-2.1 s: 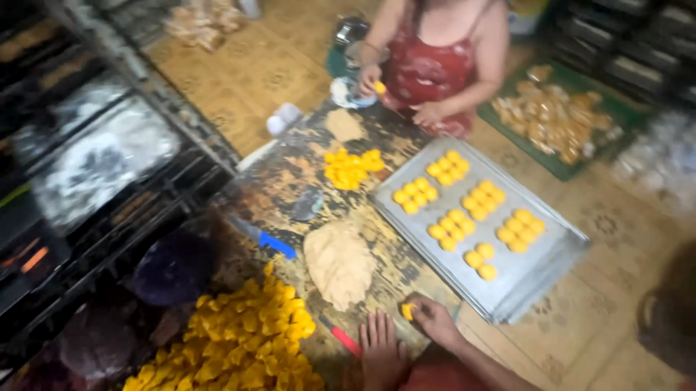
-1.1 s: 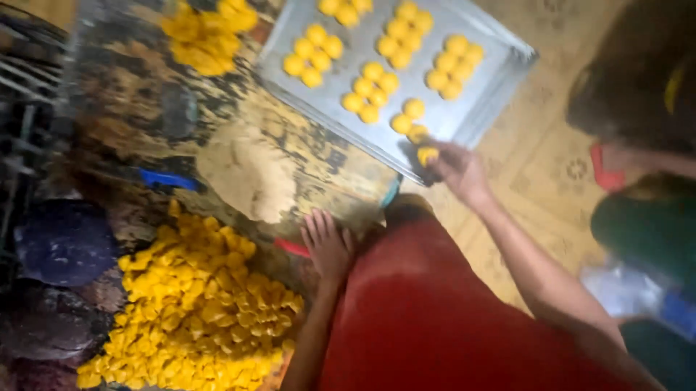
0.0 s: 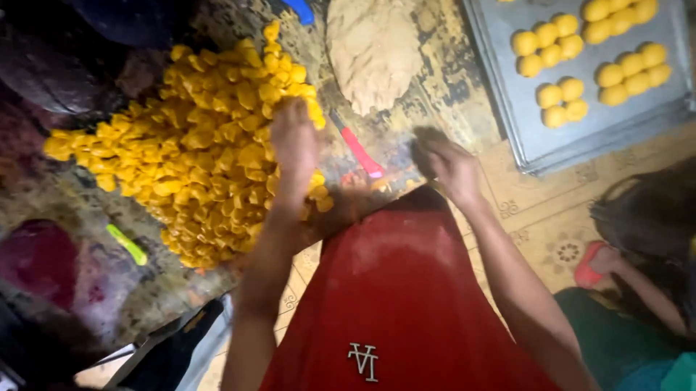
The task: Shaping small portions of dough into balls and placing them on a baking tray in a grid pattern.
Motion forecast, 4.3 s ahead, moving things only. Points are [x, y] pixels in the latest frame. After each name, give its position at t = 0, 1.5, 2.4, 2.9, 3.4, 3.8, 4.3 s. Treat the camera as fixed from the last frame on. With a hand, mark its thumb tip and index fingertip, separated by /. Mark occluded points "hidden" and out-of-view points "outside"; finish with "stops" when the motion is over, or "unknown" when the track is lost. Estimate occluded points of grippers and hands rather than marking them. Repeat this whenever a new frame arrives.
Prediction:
yellow dough ball: hidden [374, 156] [423, 143] [420, 145] [422, 152] [414, 149] [431, 158]
left hand: [316, 127]/[310, 107] [375, 161]/[374, 153] [413, 159]/[411, 144] [418, 151]/[413, 141] [422, 160]/[414, 142] [410, 152]/[406, 142] [427, 161]/[428, 154]
right hand: [427, 155]/[426, 145] [410, 144]/[410, 158] [434, 148]/[426, 146] [429, 144]/[424, 143] [430, 151]/[424, 145] [423, 160]/[417, 152] [424, 153]/[434, 161]

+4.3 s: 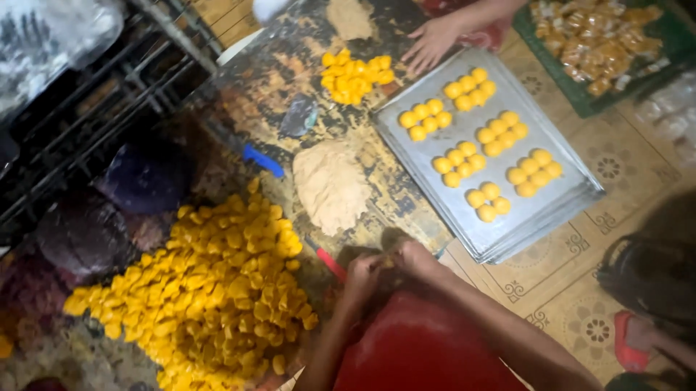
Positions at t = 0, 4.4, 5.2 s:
yellow dough ball: [387, 261] [408, 210] [404, 227]
left hand: [387, 262]/[388, 256] [385, 263]/[368, 241] [407, 269]/[385, 236]
right hand: [376, 259]/[388, 263] [407, 229]/[401, 229] [404, 225]/[403, 220]

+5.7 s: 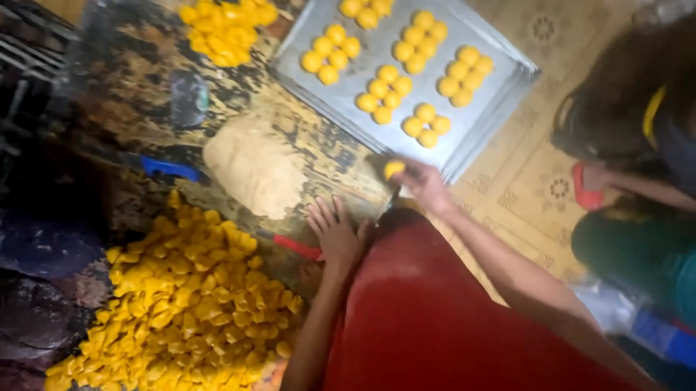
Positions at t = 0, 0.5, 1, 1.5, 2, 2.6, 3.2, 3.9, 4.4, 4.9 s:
yellow dough ball: [394, 169] [431, 99] [438, 107] stops
yellow dough ball: hidden hidden hidden [240, 265] [326, 253] [318, 245] [325, 231] [353, 227] [352, 232] [429, 149]
left hand: [370, 225]/[337, 199] [370, 218]/[343, 201] [248, 245]/[235, 235] [246, 270]/[225, 262] [332, 259]/[331, 257] [317, 248]/[315, 242] [332, 244]/[324, 232] [353, 230]/[351, 221] [353, 247]/[349, 231] [351, 228]/[345, 206]
right hand: [392, 173]/[394, 163] [424, 124]/[430, 115] [379, 200]/[375, 190] [311, 176]/[301, 166] [311, 181]/[311, 185] [333, 254]/[320, 245] [325, 243]/[315, 237] [348, 227]/[356, 223] [351, 225]/[350, 229] [436, 162]/[435, 156]

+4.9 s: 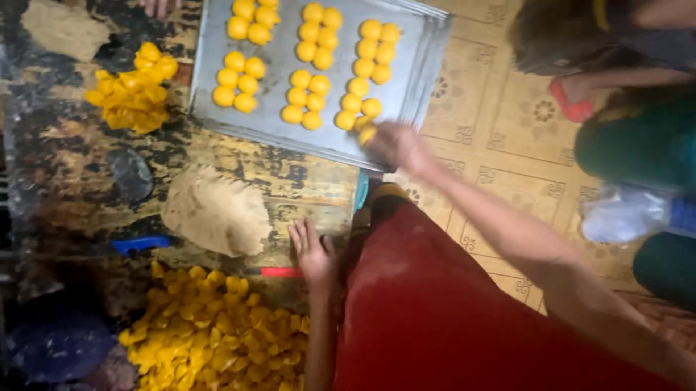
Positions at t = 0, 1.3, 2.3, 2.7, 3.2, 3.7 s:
yellow dough ball: [367, 134] [370, 99] stops
left hand: [324, 236]/[309, 218] [331, 253]/[300, 234] [326, 226]/[299, 218] stops
right hand: [373, 146]/[372, 141] [294, 229]/[277, 205] [301, 217]/[281, 195] stops

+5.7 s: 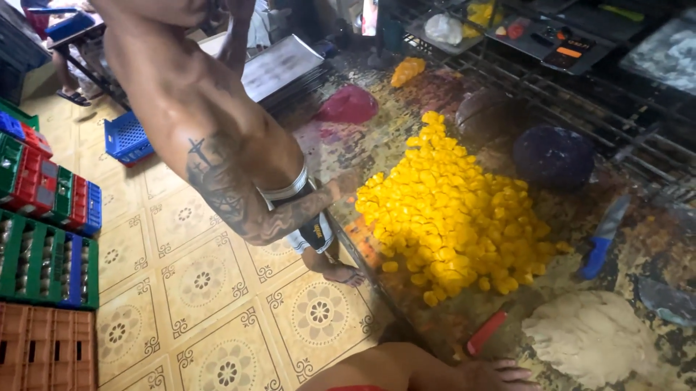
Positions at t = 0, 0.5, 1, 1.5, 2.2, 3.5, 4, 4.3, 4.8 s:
left hand: outside outside [419, 276]/[422, 259] [390, 275]/[385, 249] stops

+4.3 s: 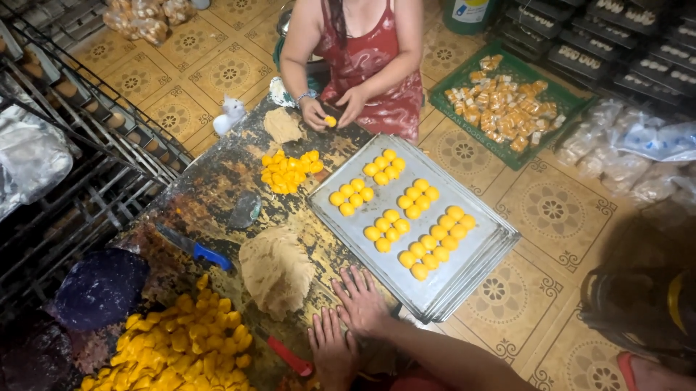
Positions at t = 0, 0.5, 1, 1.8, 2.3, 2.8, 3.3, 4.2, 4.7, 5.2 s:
metal baking tray with dough balls: [410, 224] [410, 224] [410, 224] [410, 224] [410, 224] [410, 224] [410, 224] [410, 224] [348, 210] [397, 233]
small red-handled knife: [287, 354] [287, 354] [287, 354] [287, 354] [287, 354] [287, 354] [287, 354] [313, 309] [389, 277] [499, 272]
left hand: [350, 332]/[333, 310] [350, 333]/[333, 310] [351, 333]/[333, 309] [351, 332]/[333, 310] [351, 334]/[333, 310] [350, 330]/[333, 310] [334, 337]/[324, 320] [302, 233]/[296, 219] [316, 192]/[317, 194] [316, 253]/[316, 261]
right hand: [334, 308]/[333, 279] [334, 308]/[333, 278] [335, 308]/[333, 279] [334, 308]/[333, 279] [335, 308]/[333, 279] [342, 305]/[336, 279] [332, 312]/[325, 288] [346, 317]/[353, 306] [408, 288]/[423, 284] [507, 284]/[502, 287]

